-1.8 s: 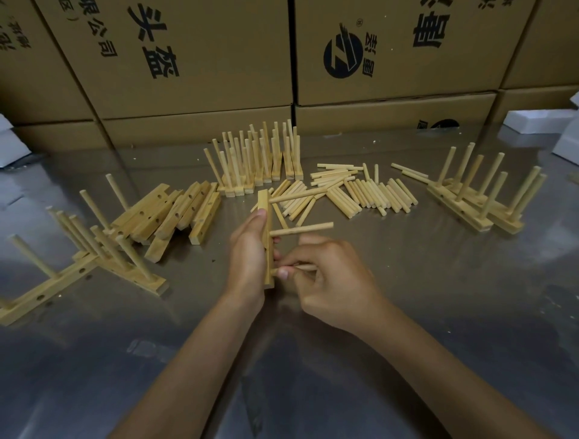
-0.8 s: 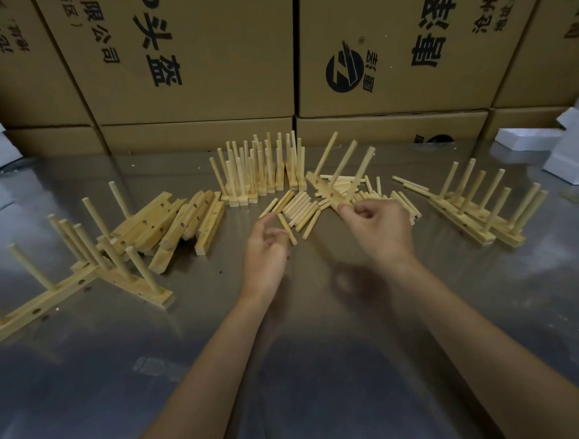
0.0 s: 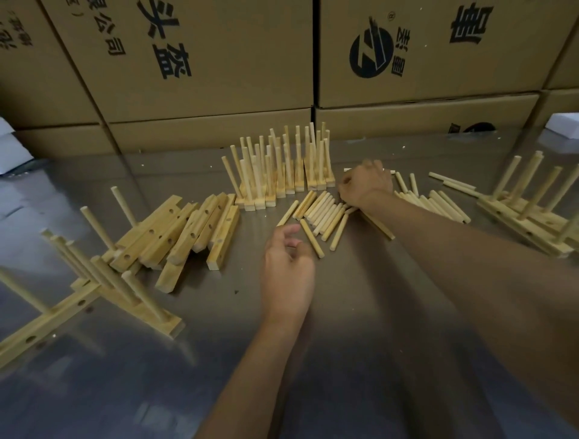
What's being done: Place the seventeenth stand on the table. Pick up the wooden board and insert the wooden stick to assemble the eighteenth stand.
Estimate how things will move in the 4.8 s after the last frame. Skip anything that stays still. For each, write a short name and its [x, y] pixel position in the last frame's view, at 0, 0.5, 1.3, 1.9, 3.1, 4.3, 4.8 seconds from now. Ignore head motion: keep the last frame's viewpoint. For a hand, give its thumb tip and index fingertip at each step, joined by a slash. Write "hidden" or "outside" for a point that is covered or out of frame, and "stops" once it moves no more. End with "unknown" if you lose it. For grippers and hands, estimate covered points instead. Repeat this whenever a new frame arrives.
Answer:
wooden board with three holes: [223, 237] [217, 238] [281, 245] [288, 262] [341, 296] [287, 264] [299, 271]
round wooden stick: [339, 232] [339, 232] [349, 239] [356, 244] [400, 265] [295, 197] [328, 207]
round wooden stick: hidden hidden hidden hidden hidden [340, 226] [361, 253]
left hand: [298, 239]/[300, 220] [261, 235]/[257, 228] [283, 228]/[300, 234] [289, 223]/[305, 222] [364, 260]/[366, 232] [285, 234]/[304, 239] [297, 241]/[315, 254]
right hand: [341, 181]/[346, 183] [209, 250]/[214, 247] [283, 275]/[281, 260] [359, 252]/[360, 249] [386, 258]/[382, 265] [336, 242]/[349, 247] [379, 265]/[365, 254]

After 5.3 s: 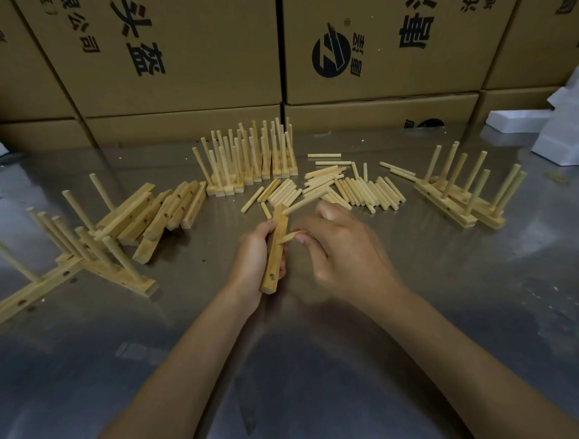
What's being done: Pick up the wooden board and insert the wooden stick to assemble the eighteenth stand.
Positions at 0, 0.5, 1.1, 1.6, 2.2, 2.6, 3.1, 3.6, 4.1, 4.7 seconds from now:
wooden board with three holes: [275, 249] [276, 250] [272, 246] [273, 244] [261, 246] [251, 239] [237, 235] [245, 240] [242, 268] [238, 268]
round wooden stick: [306, 200] [306, 206] [302, 194] [306, 196] [274, 191] [254, 187] [230, 183] [241, 182] stops
round wooden stick: [294, 235] [291, 240] [293, 227] [300, 236] [274, 211] [257, 194] [230, 200] [241, 203] hidden hidden
round wooden stick: [266, 211] [266, 211] [266, 211] [266, 211] [266, 211] [266, 211] [256, 216] [248, 181] hidden hidden
left hand: [273, 222]/[289, 236] [273, 226]/[289, 235] [270, 221]/[289, 230] [272, 219]/[286, 227] [261, 227]/[273, 232] [247, 224]/[262, 222] [229, 218]/[251, 213] [240, 204]/[259, 211] [239, 211]/[262, 217] [241, 205]/[264, 215]
right hand: [302, 234]/[296, 231] [298, 234]/[298, 238] [287, 228]/[289, 221] [294, 240]/[303, 248] [268, 238]/[284, 237] [248, 156]/[263, 165] [264, 220]/[274, 221] [240, 180]/[243, 187] [230, 197]/[235, 214] [230, 197]/[233, 214]

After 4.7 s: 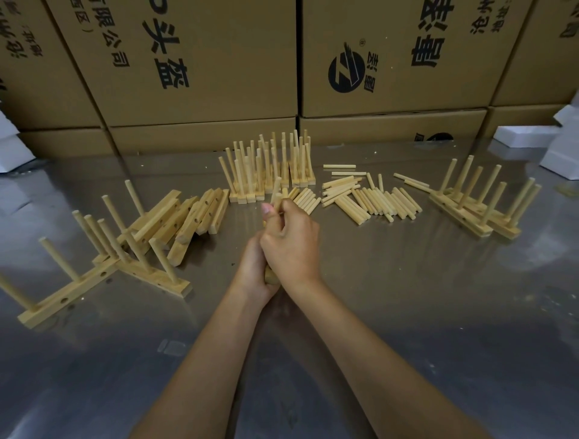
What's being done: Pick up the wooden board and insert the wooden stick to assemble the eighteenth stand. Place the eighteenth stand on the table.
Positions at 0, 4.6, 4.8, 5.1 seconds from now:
wooden board with three holes: [271, 272] [267, 237] [304, 197] [333, 169]
round wooden stick: [276, 191] [263, 189] [310, 156] [331, 142]
round wooden stick: hidden [274, 209] [321, 171] [339, 146]
round wooden stick: hidden [288, 234] [334, 191] [347, 151]
right hand: [265, 204]/[266, 220] [267, 264]/[283, 277] [307, 218]/[316, 235] [335, 174]/[346, 186]

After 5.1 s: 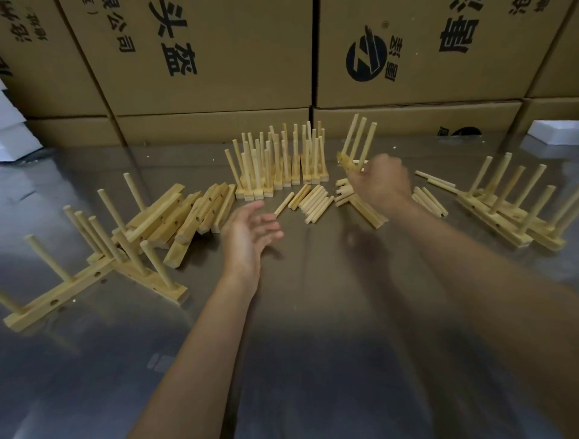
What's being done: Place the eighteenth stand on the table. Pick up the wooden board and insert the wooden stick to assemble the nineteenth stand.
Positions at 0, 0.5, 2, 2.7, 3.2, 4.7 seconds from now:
wooden board with three holes: [350, 166] [324, 175] [333, 172] stops
wooden board with three holes: [191, 222] [191, 222] [258, 231] [268, 236] [286, 248] [315, 271]
round wooden stick: [349, 135] [327, 142] hidden hidden hidden hidden
round wooden stick: [357, 139] [330, 148] hidden hidden hidden hidden
round wooden stick: [367, 145] [334, 153] hidden hidden hidden hidden
round wooden stick: hidden hidden hidden [322, 210] [351, 240] [380, 213]
left hand: [251, 208]/[264, 204] [251, 213]/[261, 206] [244, 198]/[279, 201] [264, 203]/[280, 221] [297, 212]/[309, 213] [333, 233]/[353, 229]
right hand: [352, 171]/[364, 185] [325, 171]/[341, 177] [239, 212]/[269, 240] [317, 223]/[319, 232] [354, 247]/[352, 245] [382, 205]/[384, 208]

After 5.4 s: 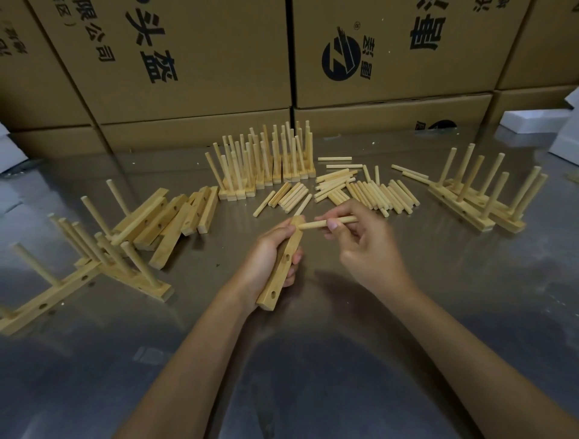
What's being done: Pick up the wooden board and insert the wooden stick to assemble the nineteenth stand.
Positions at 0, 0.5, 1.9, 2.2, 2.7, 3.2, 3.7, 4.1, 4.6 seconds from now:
wooden board with three holes: [282, 263] [286, 267] [231, 237] [235, 239] [280, 251] [287, 256] [253, 244] [242, 241] [247, 241]
round wooden stick: [327, 223] [325, 234] [242, 186] [250, 184] [318, 209] [325, 216] [255, 189] [240, 186] [249, 185]
round wooden stick: hidden hidden [290, 204] [299, 226] [296, 246] [299, 252] [263, 211] [247, 206] [257, 209]
round wooden stick: hidden hidden hidden hidden hidden hidden [292, 200] [294, 200] [289, 217]
left hand: [294, 228]/[310, 218] [299, 231]/[310, 217] [222, 204]/[239, 210] [229, 203]/[246, 211] [282, 216]/[294, 237] [284, 219]/[302, 232] [242, 218]/[261, 220] stops
right hand: [331, 223]/[325, 222] [326, 234]/[320, 234] [289, 208]/[296, 216] [311, 235]/[304, 226] [304, 247]/[292, 239] [305, 250]/[293, 256] [324, 227]/[323, 202] [292, 214]/[287, 197] [289, 229]/[289, 219]

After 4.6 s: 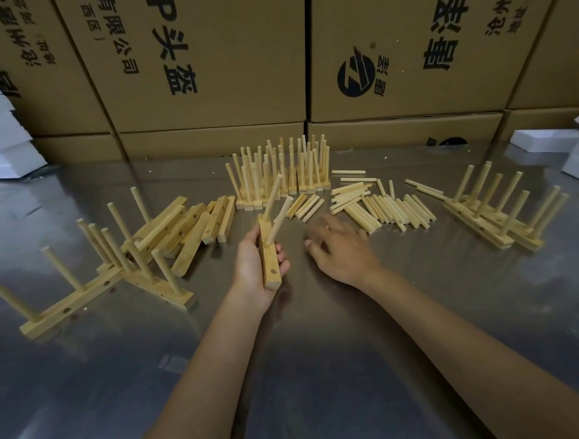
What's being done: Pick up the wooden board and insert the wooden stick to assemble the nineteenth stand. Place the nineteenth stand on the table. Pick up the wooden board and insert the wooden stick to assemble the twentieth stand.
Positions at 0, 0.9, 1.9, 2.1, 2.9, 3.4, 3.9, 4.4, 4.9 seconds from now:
wooden board with three holes: [268, 252] [280, 254] [287, 251] [291, 248] [238, 211] [236, 205] [244, 205] stops
wooden board with three holes: [214, 220] [214, 220] [214, 220] [214, 220] [214, 220] [213, 212] [223, 219] [272, 210] [324, 256]
wooden board with three holes: [227, 219] [227, 219] [227, 219] [227, 219] [227, 219] [227, 219] [237, 215] [241, 213] [241, 213]
round wooden stick: [272, 196] [295, 203] [291, 197] [294, 197] [226, 181] [219, 176] [224, 176] stops
round wooden stick: [280, 220] [301, 229] [304, 221] [308, 221] [238, 189] [234, 182] stops
round wooden stick: [309, 228] [301, 276] [321, 254] [324, 254] [251, 198] [249, 192] stops
left hand: [261, 227]/[280, 227] [270, 224]/[288, 230] [268, 225]/[288, 229] [273, 227]/[281, 222] [241, 233]/[235, 219] [231, 233]/[222, 214] [231, 243]/[223, 236] [274, 226]/[271, 217] [334, 259]/[318, 227]
right hand: [308, 241]/[307, 231] [317, 277]/[295, 266] [296, 277]/[307, 272] [292, 278]/[298, 280] [248, 225]/[263, 233] [257, 205]/[266, 220] [278, 220]/[272, 229] [296, 215]/[286, 229] [321, 241]/[329, 230]

